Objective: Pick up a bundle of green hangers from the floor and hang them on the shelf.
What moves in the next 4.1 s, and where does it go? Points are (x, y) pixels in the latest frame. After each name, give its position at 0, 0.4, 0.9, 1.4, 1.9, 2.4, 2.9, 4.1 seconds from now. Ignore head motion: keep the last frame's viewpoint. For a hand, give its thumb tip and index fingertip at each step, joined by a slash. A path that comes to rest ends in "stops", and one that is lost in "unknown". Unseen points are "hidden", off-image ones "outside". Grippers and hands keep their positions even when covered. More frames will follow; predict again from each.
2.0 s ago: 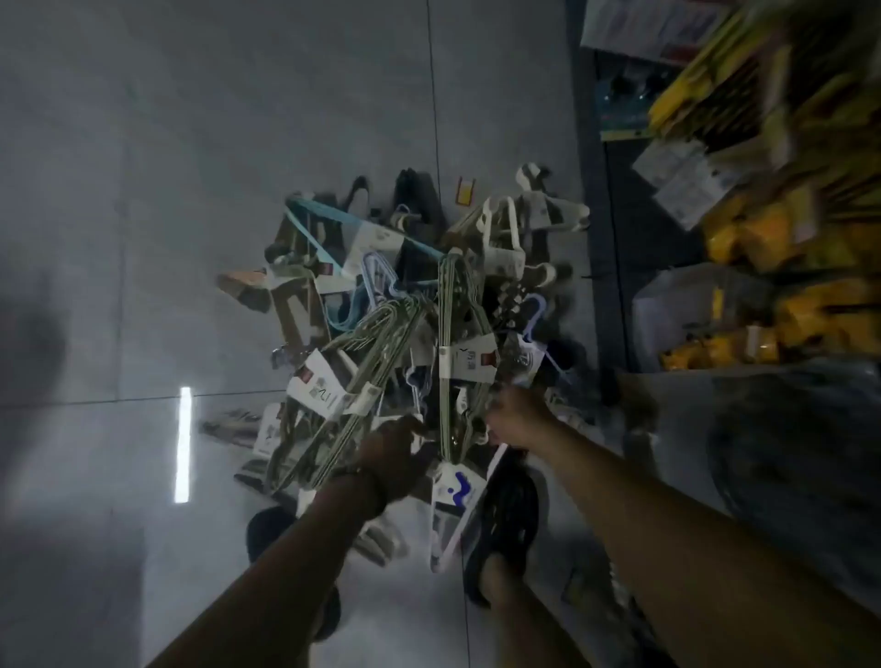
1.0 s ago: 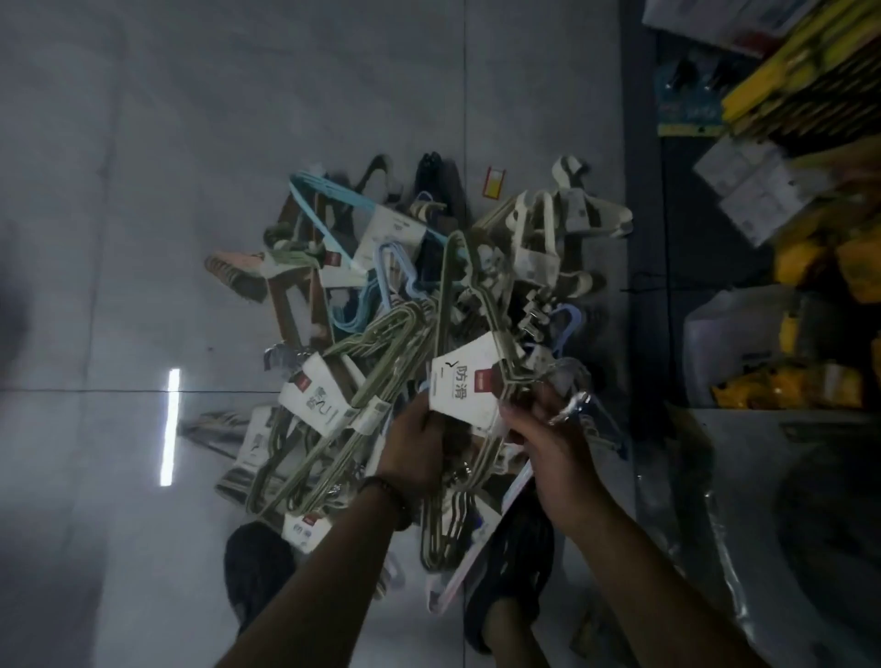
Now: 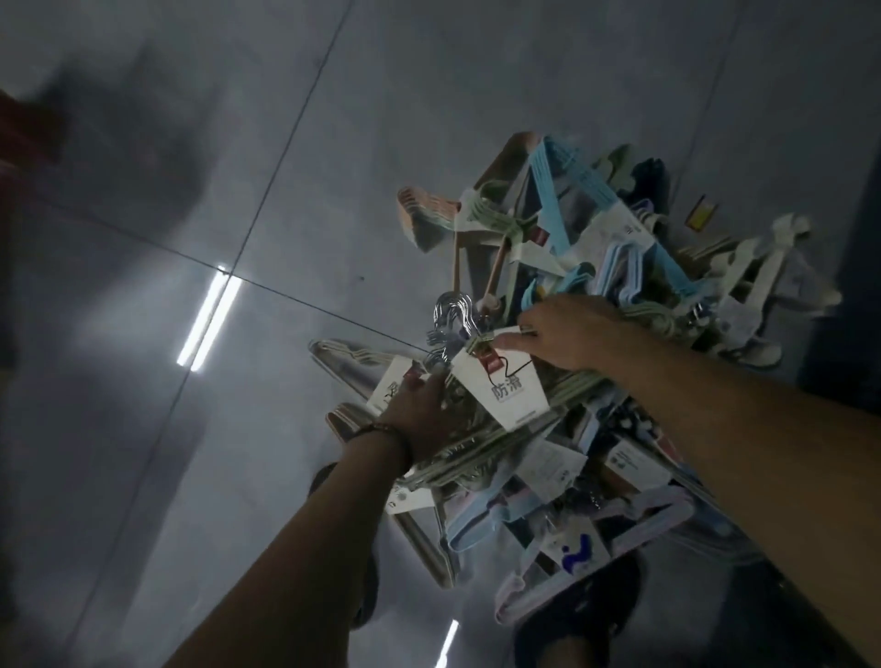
green hanger bundle with black tie: (507, 393) (509, 389) (514, 391) (716, 530) (786, 594) hidden hidden hidden
green hanger bundle: (461, 434) (473, 428) (473, 427) (668, 567) (703, 580) hidden hidden hidden
green hanger bundle: hidden hidden hidden (688, 317) (714, 319) hidden hidden hidden
left hand: (464, 410)/(450, 373) (445, 402)/(443, 374) (438, 383)/(443, 362) (617, 510)/(632, 468) (667, 444)/(565, 464) unknown
right hand: (491, 342)/(535, 339) (513, 369)/(533, 307) (499, 364)/(525, 329) (846, 504)/(750, 414) outside/(862, 529) unknown

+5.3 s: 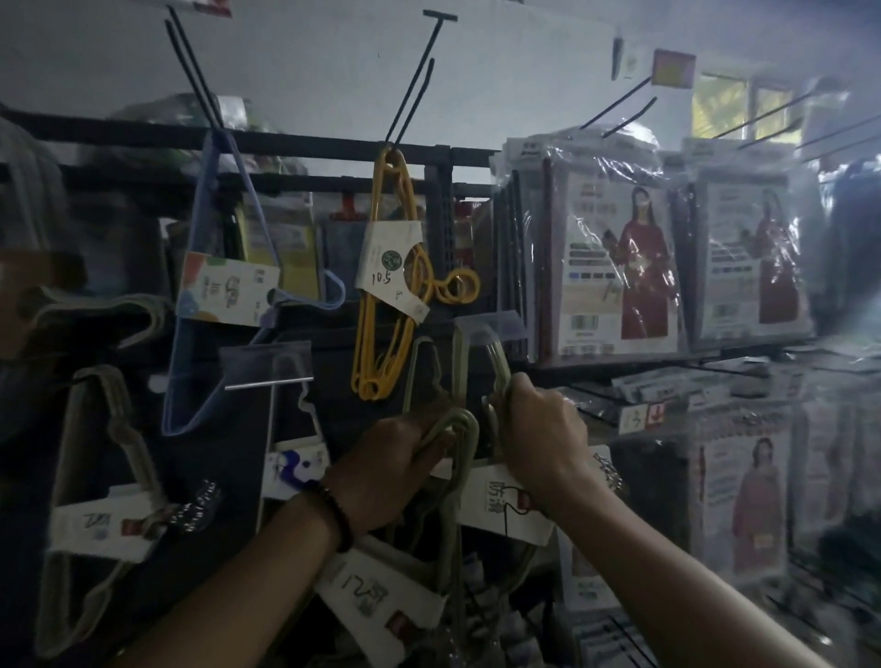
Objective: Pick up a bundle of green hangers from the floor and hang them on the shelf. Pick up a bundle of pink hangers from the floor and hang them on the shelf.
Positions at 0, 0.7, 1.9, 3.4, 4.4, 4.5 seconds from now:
green hanger bundle with black tie: (496, 489) (441, 458) (440, 443) (440, 443) hidden hidden
green hanger bundle: (399, 585) (391, 569) (473, 494) (447, 459) hidden hidden
left hand: (455, 432)/(466, 404) (383, 405)/(400, 428) (442, 445)/(433, 378) (390, 557)/(384, 538) unknown
right hand: (501, 401)/(513, 405) (450, 393)/(452, 390) (496, 429)/(492, 409) (427, 492)/(428, 467) unknown

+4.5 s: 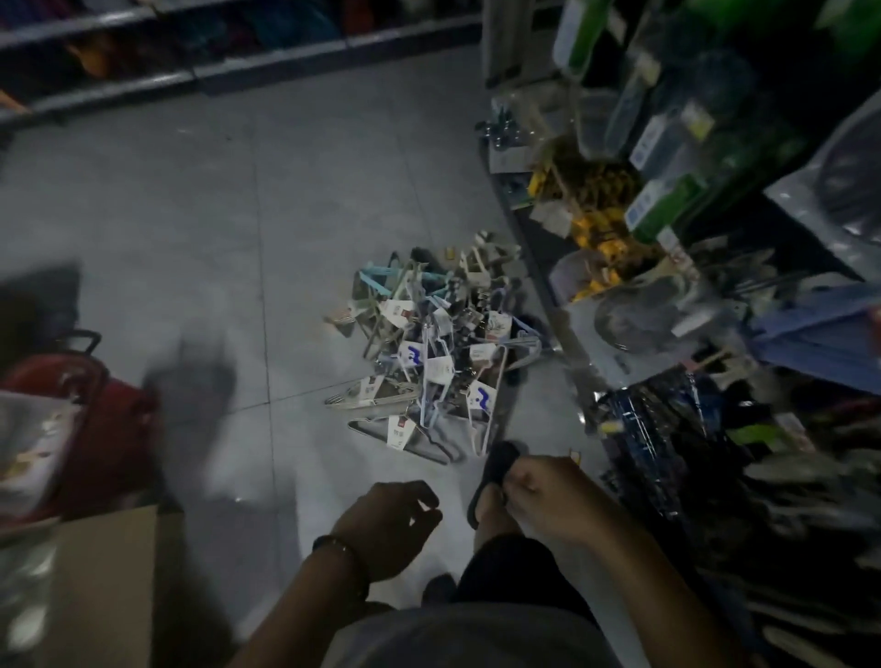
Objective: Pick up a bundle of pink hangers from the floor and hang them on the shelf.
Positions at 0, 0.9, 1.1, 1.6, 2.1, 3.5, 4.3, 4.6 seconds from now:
pink hanger bundle: (482, 399) (479, 384) (483, 394) (478, 378) (469, 361) (487, 399) (499, 315) (528, 247)
pink and blue hanger bundle: (439, 369) (437, 362) (438, 370) (436, 359) (480, 366) (486, 399) (492, 308) (514, 244)
left hand: (436, 511)/(440, 503) (434, 369)/(430, 369) (433, 374)/(426, 372) (428, 363)/(432, 365) (483, 398)/(480, 395) (480, 413)/(474, 403) (473, 304)/(489, 282) (509, 206)/(515, 159)
right hand: (508, 486)/(521, 504) (472, 375)/(475, 364) (470, 376)/(472, 362) (466, 363)/(471, 356) (459, 356)/(466, 358) (487, 393)/(487, 394) (504, 307)/(525, 291) (527, 241)/(567, 238)

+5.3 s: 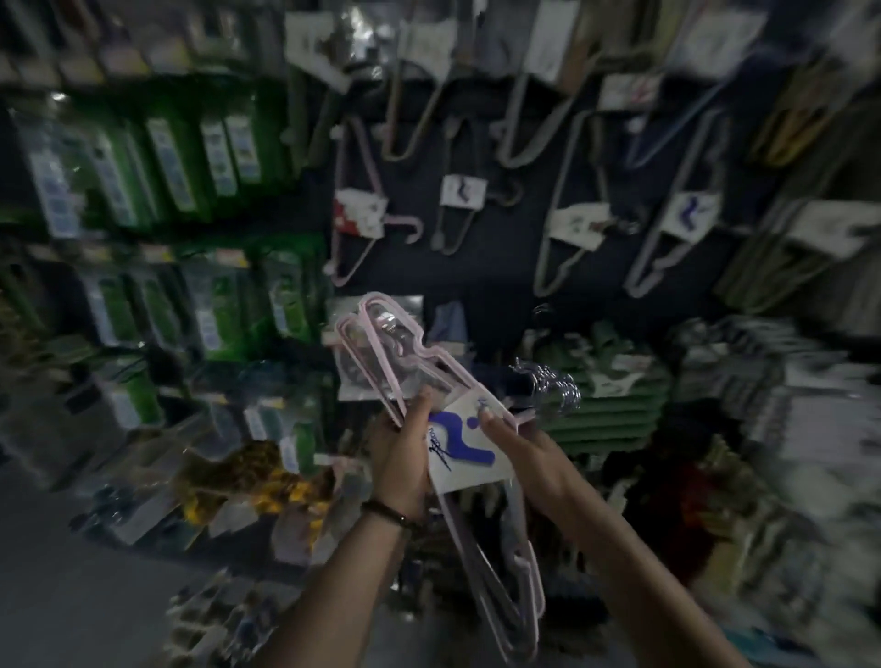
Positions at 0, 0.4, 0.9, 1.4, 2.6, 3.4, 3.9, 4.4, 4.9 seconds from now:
pink hanger bundle: (465, 448) (713, 359) (760, 301) (768, 265) (710, 217) (700, 212) stops
pink and blue hanger bundle: (443, 461) (709, 365) (728, 276) (689, 234) (713, 236) (756, 238) (778, 211) (771, 228) (793, 210)
left hand: (431, 394)/(447, 409) (721, 287)/(660, 313) (748, 194)/(735, 213) (708, 177)/(704, 186) (718, 176)/(745, 161) (761, 154)/(742, 146) (772, 182)/(787, 129) (780, 132)/(783, 103) (816, 101)/(840, 37)
right hand: (480, 408)/(465, 438) (776, 270)/(786, 280) (778, 240)/(793, 210) (800, 213)/(790, 180) (744, 180)/(743, 163) (771, 187)/(772, 173) (809, 170)/(806, 164) (799, 181)/(802, 174) (803, 176)/(803, 165)

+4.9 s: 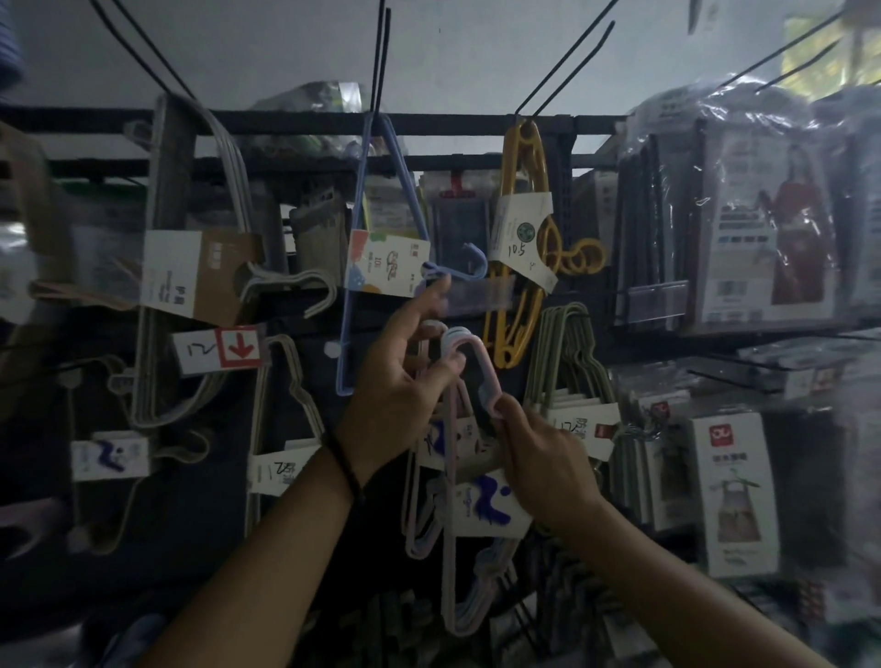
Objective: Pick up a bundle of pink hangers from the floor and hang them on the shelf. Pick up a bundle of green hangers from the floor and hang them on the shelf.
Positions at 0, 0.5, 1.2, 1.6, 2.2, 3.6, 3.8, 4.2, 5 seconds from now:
pink and blue hanger bundle: (482, 496) (477, 484) (451, 454) stops
left hand: (456, 352)/(449, 283) (457, 400)/(446, 319) (467, 481)/(461, 424) (403, 628)/(405, 606) unknown
right hand: (496, 423)/(495, 405) (491, 423)/(487, 389) (476, 405)/(464, 379) (445, 533)/(436, 528) unknown

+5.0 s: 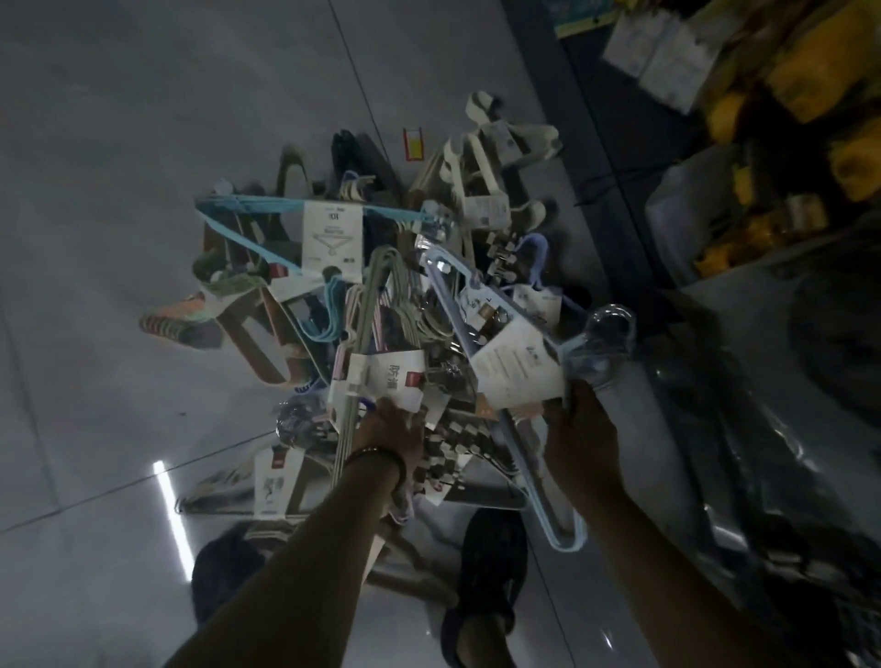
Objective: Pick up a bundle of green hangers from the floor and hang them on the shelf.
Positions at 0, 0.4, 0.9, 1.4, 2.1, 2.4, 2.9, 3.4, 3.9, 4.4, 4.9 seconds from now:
green hanger bundle: (385, 379) (370, 395) (370, 395) (362, 400) hidden hidden hidden hidden hidden hidden hidden
pink and blue hanger bundle: (512, 372) (411, 343) (401, 366) (393, 372) (699, 574) hidden hidden hidden hidden hidden hidden
left hand: (413, 414)/(391, 409) (410, 336)/(474, 380) (401, 382)/(386, 340) (400, 371)/(377, 356) (786, 633)/(581, 414) unknown
right hand: (549, 392)/(552, 375) (500, 378)/(486, 362) (495, 354)/(479, 357) (414, 397)/(437, 378) (866, 270)/(802, 277) unknown

